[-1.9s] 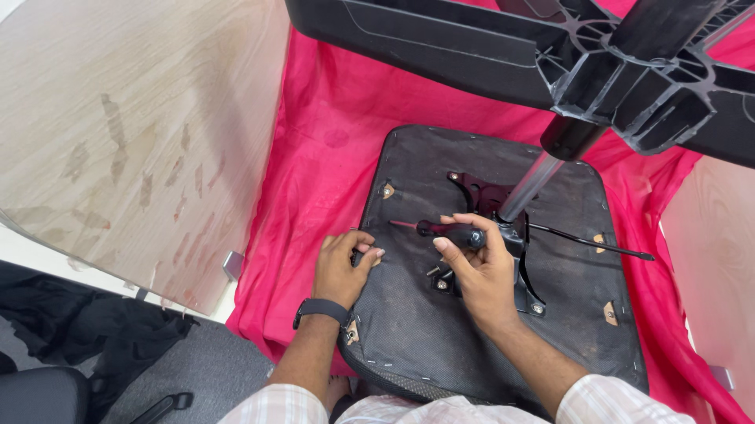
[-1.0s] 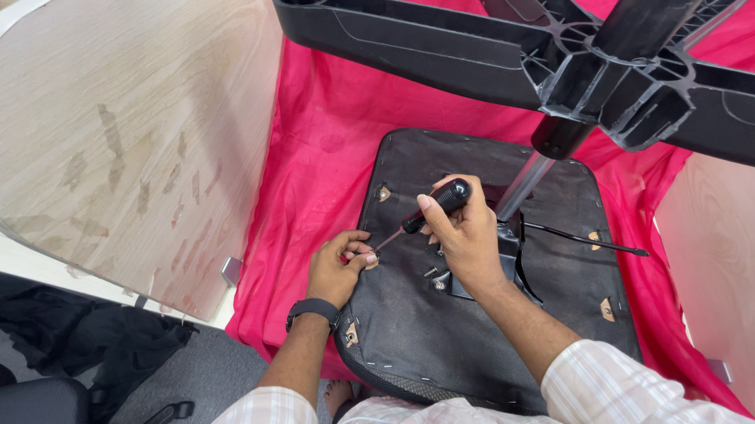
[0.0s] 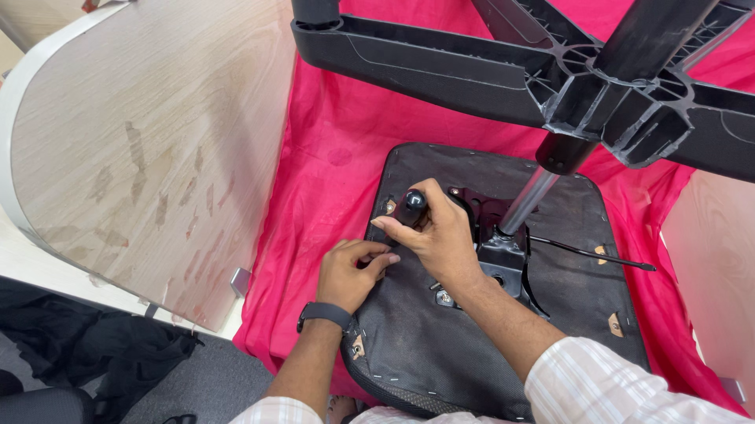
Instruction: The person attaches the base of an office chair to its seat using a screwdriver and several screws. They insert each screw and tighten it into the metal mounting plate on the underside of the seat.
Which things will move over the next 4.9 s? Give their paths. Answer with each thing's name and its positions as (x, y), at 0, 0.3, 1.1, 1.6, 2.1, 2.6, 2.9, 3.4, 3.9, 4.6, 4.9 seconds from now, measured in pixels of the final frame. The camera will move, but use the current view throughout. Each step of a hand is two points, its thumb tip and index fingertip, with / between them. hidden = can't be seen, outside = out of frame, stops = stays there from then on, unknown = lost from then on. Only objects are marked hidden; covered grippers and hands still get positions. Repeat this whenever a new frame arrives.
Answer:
black-handled screwdriver: (405, 217) (402, 208) (402, 214) (406, 210) (393, 207) (401, 210) (398, 208) (397, 203) (391, 205) (398, 206) (400, 201)
left hand: (396, 261)/(386, 251) (390, 258)/(389, 249) (394, 248)/(384, 255) (411, 237)/(398, 219) (387, 229)/(382, 223) (392, 232)/(389, 223) (397, 228)/(386, 218) (397, 236)/(388, 220) (403, 233)/(383, 215) (406, 232)/(387, 219) (406, 229)/(381, 199)
right hand: (380, 221)/(406, 204) (387, 213)/(398, 172) (389, 220)/(389, 185) (387, 219)/(410, 194) (385, 225)/(395, 185) (383, 221)/(394, 180) (387, 218)/(391, 190) (408, 204)/(400, 168) (387, 221)/(394, 185) (381, 217)/(394, 188) (401, 207)/(397, 171)

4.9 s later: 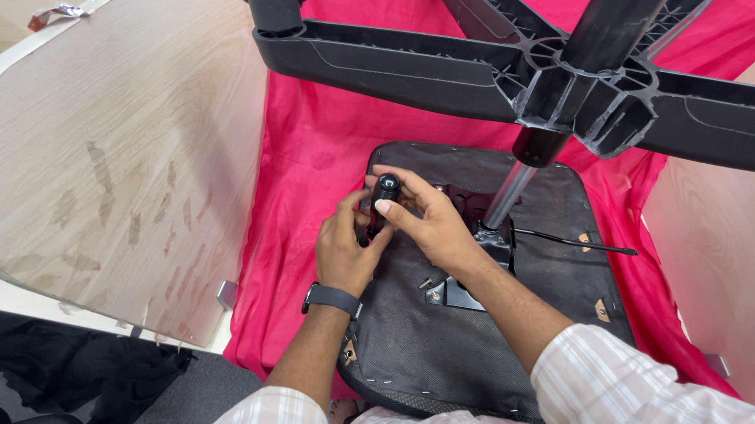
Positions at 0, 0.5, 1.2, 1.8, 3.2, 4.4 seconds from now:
black-handled screwdriver: (382, 200) (395, 208) (385, 206) (386, 216) (385, 215) (386, 209)
left hand: (391, 228)/(364, 200) (385, 233)/(379, 218) (387, 232)/(375, 223) (387, 236)/(375, 222) (373, 236)/(367, 218) (381, 236)/(374, 216)
right hand: (382, 206)/(378, 171) (383, 220)/(382, 174) (377, 223)/(379, 183) (365, 232)/(388, 195) (367, 234)/(384, 198) (388, 218)/(390, 176)

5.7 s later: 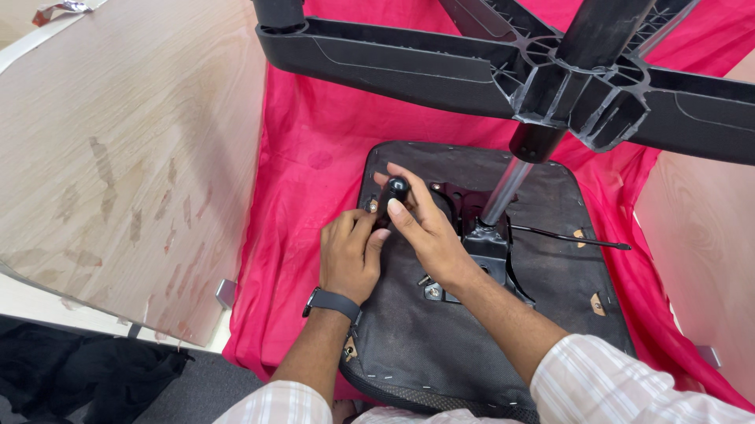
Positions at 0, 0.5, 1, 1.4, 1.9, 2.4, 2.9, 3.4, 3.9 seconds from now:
black-handled screwdriver: (390, 200) (392, 200) (398, 206) (387, 200) (397, 207) (401, 212) (386, 204) (378, 215) (390, 212)
left hand: (383, 230)/(378, 213) (395, 225)/(383, 211) (400, 227)/(382, 214) (394, 219)/(380, 210) (399, 223)/(390, 216) (402, 228)/(387, 217) (397, 229)/(382, 218) (389, 228)/(385, 219) (392, 235)/(384, 210)
right hand: (391, 203)/(390, 171) (380, 205)/(386, 181) (376, 207)/(402, 187) (389, 203)/(388, 170) (384, 212)/(393, 171) (372, 217)/(397, 198) (374, 214)/(380, 180) (366, 218)/(368, 174) (358, 215)/(374, 194)

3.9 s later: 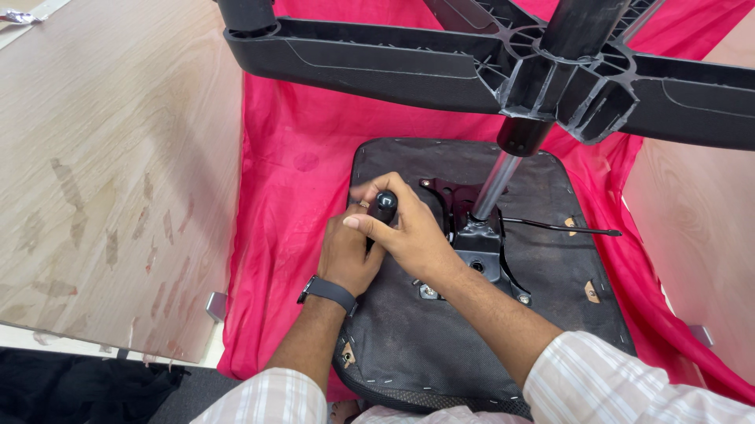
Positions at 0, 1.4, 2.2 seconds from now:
right hand: (349, 220)/(364, 196) (356, 226)/(374, 190) (368, 216)/(373, 170)

